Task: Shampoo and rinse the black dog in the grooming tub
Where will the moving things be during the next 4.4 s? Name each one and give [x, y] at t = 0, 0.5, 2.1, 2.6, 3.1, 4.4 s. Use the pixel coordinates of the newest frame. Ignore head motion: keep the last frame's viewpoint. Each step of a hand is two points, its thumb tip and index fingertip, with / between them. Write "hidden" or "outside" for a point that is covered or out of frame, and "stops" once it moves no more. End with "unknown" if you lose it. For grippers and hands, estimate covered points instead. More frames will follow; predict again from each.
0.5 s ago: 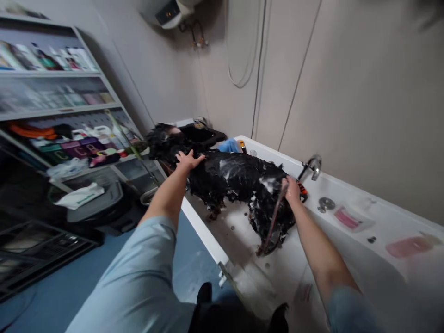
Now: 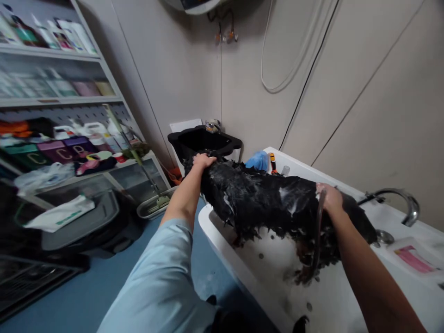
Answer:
shower sprayer with hose: [322, 193] [325, 198] [308, 211] [269, 185] [262, 190] [300, 195]
soapy black dog: [267, 202] [258, 192] [254, 196] [289, 209] [280, 196] [273, 188]
left hand: [218, 158]/[210, 155] [241, 171]/[238, 167] [214, 169]/[219, 159] [239, 164]/[242, 156] [255, 183]/[257, 168] [266, 237]/[272, 229]
right hand: [317, 184]/[314, 187] [319, 184]/[317, 187] [315, 202]/[318, 200] [268, 184]/[270, 182] [265, 185]/[270, 177] [298, 186]/[301, 183]

